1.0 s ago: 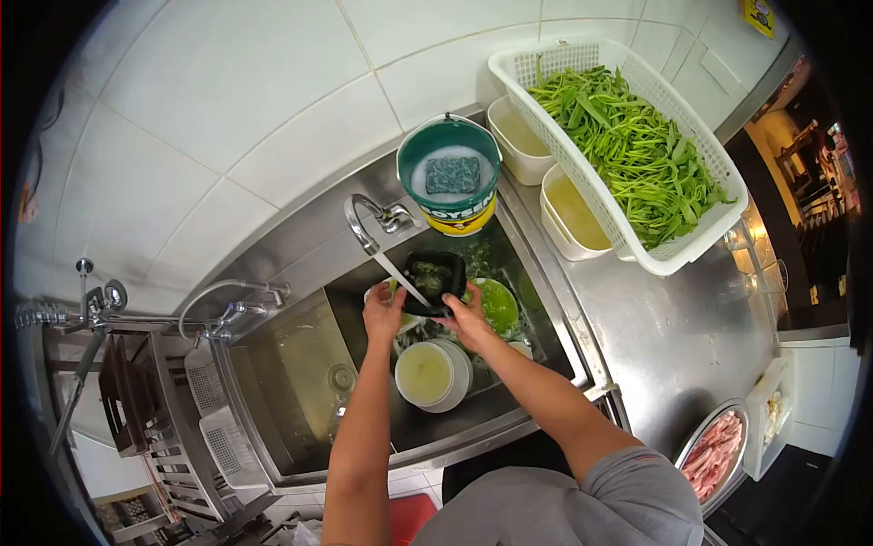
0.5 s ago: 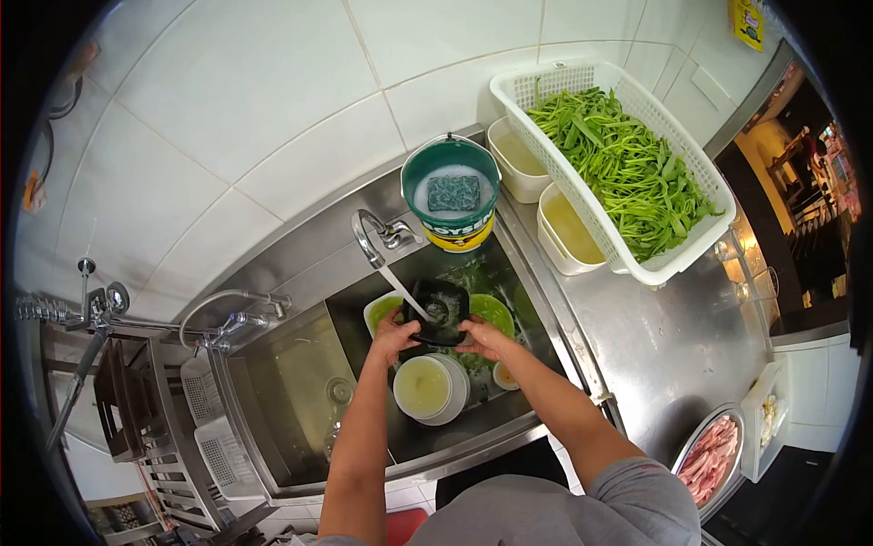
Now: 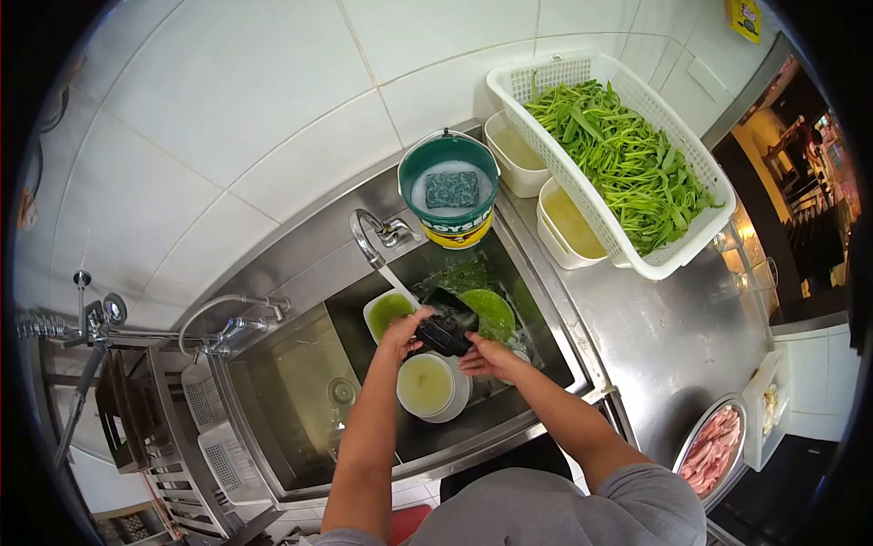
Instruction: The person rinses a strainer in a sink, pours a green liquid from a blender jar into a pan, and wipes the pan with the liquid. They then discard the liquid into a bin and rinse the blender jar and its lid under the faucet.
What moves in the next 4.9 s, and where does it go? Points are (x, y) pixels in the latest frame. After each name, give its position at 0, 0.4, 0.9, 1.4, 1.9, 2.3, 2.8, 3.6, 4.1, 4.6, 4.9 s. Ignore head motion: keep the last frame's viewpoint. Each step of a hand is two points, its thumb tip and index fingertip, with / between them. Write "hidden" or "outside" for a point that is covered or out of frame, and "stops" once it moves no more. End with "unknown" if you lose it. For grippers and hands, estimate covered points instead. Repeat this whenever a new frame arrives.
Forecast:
black square blender lid: (446, 324) (403, 316) (428, 305) (426, 324) (419, 353) (448, 385) (568, 528) outside outside outside outside
left hand: (431, 312)/(427, 319) (428, 347)/(425, 314) (413, 324)/(413, 322) (415, 346)/(423, 339) (416, 377)/(404, 341) (425, 407)/(440, 390) unknown
right hand: (469, 335)/(468, 345) (420, 293)/(412, 289) (430, 253)/(425, 250) (411, 240)/(410, 236) (414, 260)/(416, 250) (550, 485)/(565, 475) unknown

